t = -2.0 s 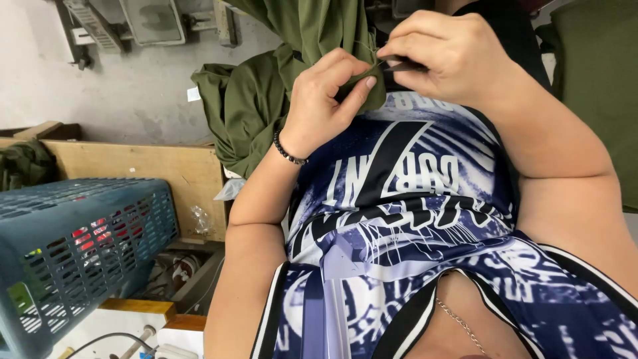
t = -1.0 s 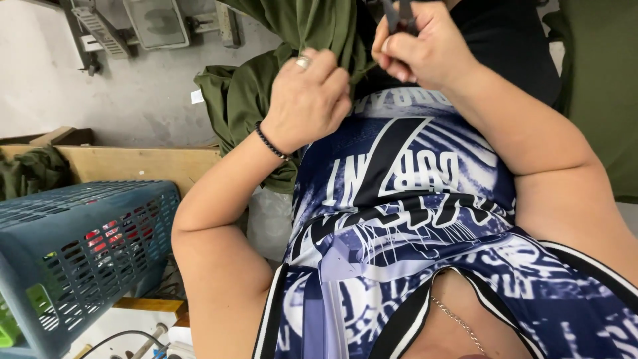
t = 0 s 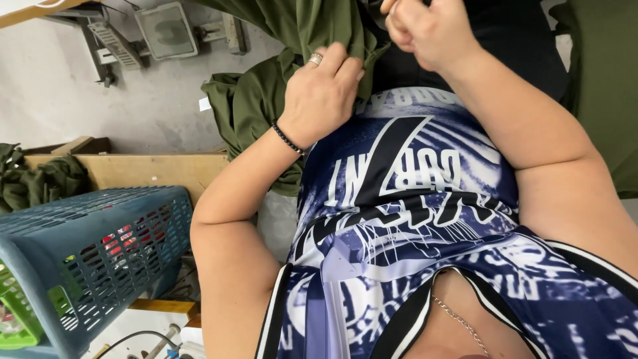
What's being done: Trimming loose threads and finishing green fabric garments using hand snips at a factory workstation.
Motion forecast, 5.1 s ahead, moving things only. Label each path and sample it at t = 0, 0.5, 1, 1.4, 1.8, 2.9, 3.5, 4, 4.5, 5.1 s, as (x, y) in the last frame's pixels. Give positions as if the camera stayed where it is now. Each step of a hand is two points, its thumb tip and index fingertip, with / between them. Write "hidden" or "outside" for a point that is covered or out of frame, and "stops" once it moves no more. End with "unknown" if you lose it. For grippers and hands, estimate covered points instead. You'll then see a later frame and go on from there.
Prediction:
olive green garment: (319, 26) (318, 30) (316, 30) (315, 35) (310, 42) (310, 41) (318, 43) (312, 43) (313, 43) (315, 38)
black thread snips: (405, 17) (399, 31) (392, 46) (405, 38) (387, 24) (383, 83) (417, 56) (396, 90) (396, 91) (389, 73)
left hand: (359, 71)/(350, 73) (321, 75)/(321, 71) (342, 86)/(329, 74) (326, 76)/(326, 79) (344, 84)/(345, 73) (343, 87)/(346, 72) (365, 96)/(368, 84) (356, 89)/(358, 81) (356, 90)/(358, 80) (360, 81)/(359, 76)
right hand: (402, 11)/(391, 14) (376, 31)/(388, 27) (354, 66)/(359, 58) (365, 53)/(375, 58) (387, 34)/(370, 27) (365, 89)/(357, 73) (406, 9)/(401, 50) (380, 94)/(369, 77) (379, 94)/(368, 78) (374, 76)/(382, 89)

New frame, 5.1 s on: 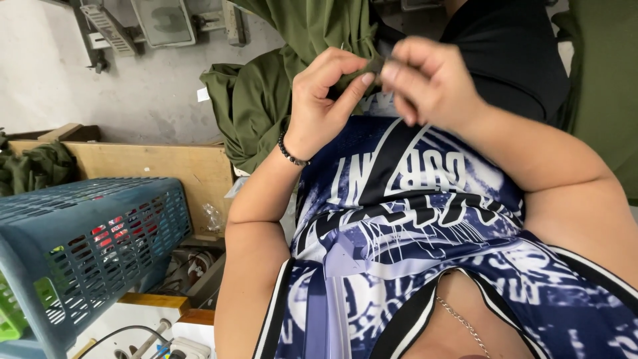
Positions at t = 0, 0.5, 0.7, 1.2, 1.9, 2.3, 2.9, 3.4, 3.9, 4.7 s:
olive green garment: (327, 28) (328, 28) (332, 28) (328, 27) (327, 27) (322, 41) (324, 40) (323, 45) (321, 48) (328, 41)
black thread snips: (399, 68) (431, 59) (408, 81) (397, 92) (381, 78) (376, 73) (379, 60) (379, 64) (381, 60) (401, 61)
left hand: (370, 75)/(369, 69) (378, 80)/(377, 73) (381, 83)/(377, 79) (373, 90)/(383, 87) (357, 104)/(365, 104) (373, 105)/(361, 119) (366, 94)/(358, 98) (365, 101)/(354, 101) (357, 105)/(353, 105) (336, 93)/(332, 95)
right hand: (383, 70)/(390, 84) (407, 63)/(413, 47) (397, 62)/(392, 61) (377, 93)/(381, 95) (369, 88)/(369, 89) (372, 91)/(370, 96) (371, 77)/(373, 81) (375, 80)/(371, 86) (372, 67)/(382, 70) (370, 80)/(374, 78)

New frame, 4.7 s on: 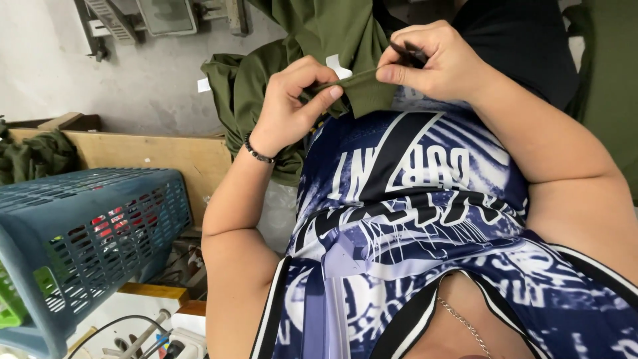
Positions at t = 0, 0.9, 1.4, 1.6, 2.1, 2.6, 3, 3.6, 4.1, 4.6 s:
olive green garment: (334, 32) (327, 35) (323, 35) (324, 34) (328, 37) (325, 38) (325, 38) (325, 38) (328, 42) (327, 46)
black thread snips: (409, 55) (400, 47) (398, 82) (399, 82) (417, 59) (404, 72) (404, 76) (387, 52) (390, 16) (402, 23)
left hand: (341, 87)/(337, 89) (363, 81)/(366, 72) (359, 85)/(361, 74) (359, 84)/(361, 74) (370, 89)/(371, 82) (373, 84)/(367, 81) (378, 87)/(377, 64) (352, 92)/(367, 80) (368, 80)/(376, 69) (362, 84)/(361, 88)
right hand: (376, 74)/(380, 72) (409, 44)/(390, 46) (386, 83)/(376, 66) (386, 84)/(376, 67) (416, 39)/(406, 64) (383, 72)/(386, 67) (387, 81)/(395, 81) (374, 67)/(376, 71) (370, 39)/(364, 56) (382, 38)/(377, 38)

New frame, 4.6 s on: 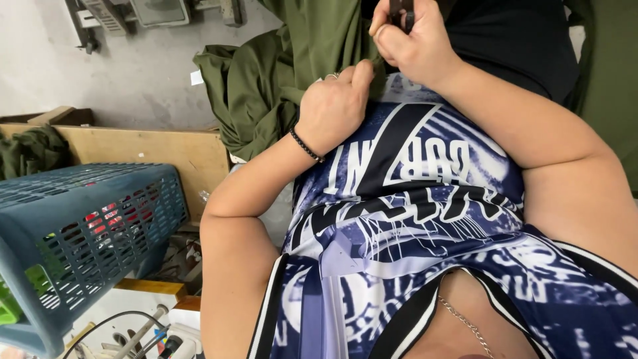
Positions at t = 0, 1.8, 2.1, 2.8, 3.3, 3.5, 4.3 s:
olive green garment: (324, 38) (327, 35) (324, 31) (316, 34) (322, 38) (314, 36) (310, 38)
black thread snips: (402, 13) hidden (379, 56) (388, 40) (396, 25) (401, 20) (375, 72)
left hand: (360, 77)/(359, 82) (339, 76)/(333, 76) (350, 81)/(347, 72) (334, 75)/(340, 64) (312, 58)/(312, 64) (338, 76)/(339, 68) (340, 79)/(341, 65)

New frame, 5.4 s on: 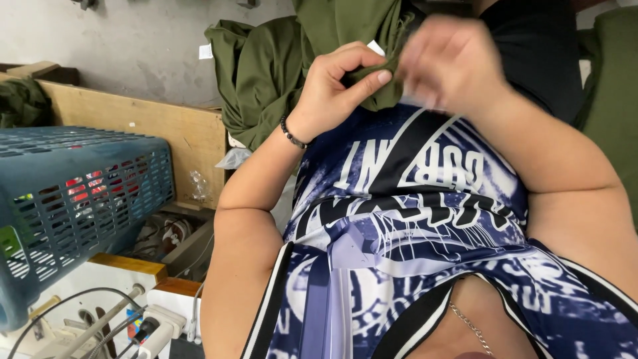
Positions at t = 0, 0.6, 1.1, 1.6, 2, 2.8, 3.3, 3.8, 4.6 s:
black thread snips: hidden (424, 66) (438, 34) (422, 51) (412, 65) (423, 79) (424, 83) (423, 82) (452, 32)
left hand: (387, 76)/(387, 71) (389, 80)/(386, 74) (371, 70)/(378, 46) (378, 77)/(384, 69) (367, 69)/(376, 61) (376, 77)/(383, 68) (379, 76)/(387, 66) (380, 77)/(387, 67) (382, 79)/(381, 69)
right hand: (407, 55)/(405, 73) (406, 63)/(406, 61) (412, 50)/(409, 56) (389, 64)/(399, 64) (411, 68)/(404, 54) (404, 74)/(404, 70) (410, 81)/(401, 62) (409, 80)/(402, 62) (443, 42)/(450, 26)

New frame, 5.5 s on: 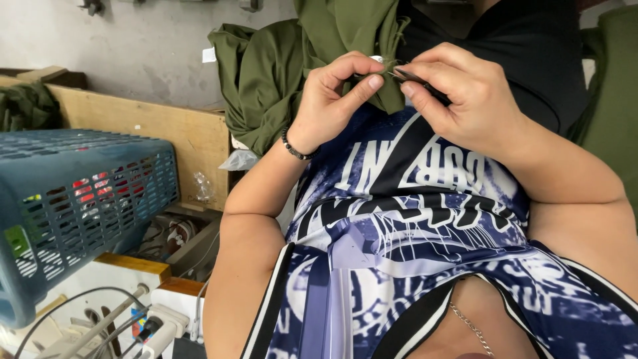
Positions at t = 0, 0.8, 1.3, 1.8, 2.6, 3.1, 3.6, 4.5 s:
olive green garment: (349, 28) (352, 31) (352, 22) (347, 28) (311, 35) (297, 27) outside (329, 1)
black thread snips: (421, 85) (409, 81) (402, 78) (424, 68) hidden hidden (453, 21) (410, 7)
left hand: (380, 80)/(385, 68) (377, 79)/(386, 70) (385, 73)/(387, 68) (384, 76)/(386, 70) (398, 70)/(400, 73) (385, 20)/(380, 28) (398, 51)/(403, 56) (373, 73)/(355, 85)
right hand: (404, 82)/(401, 69) (481, 7)/(497, 18) (376, 86)/(394, 56) (404, 72)/(406, 66) (444, 33)/(441, 38) outside (429, 39)/(435, 57) (369, 56)/(389, 22)

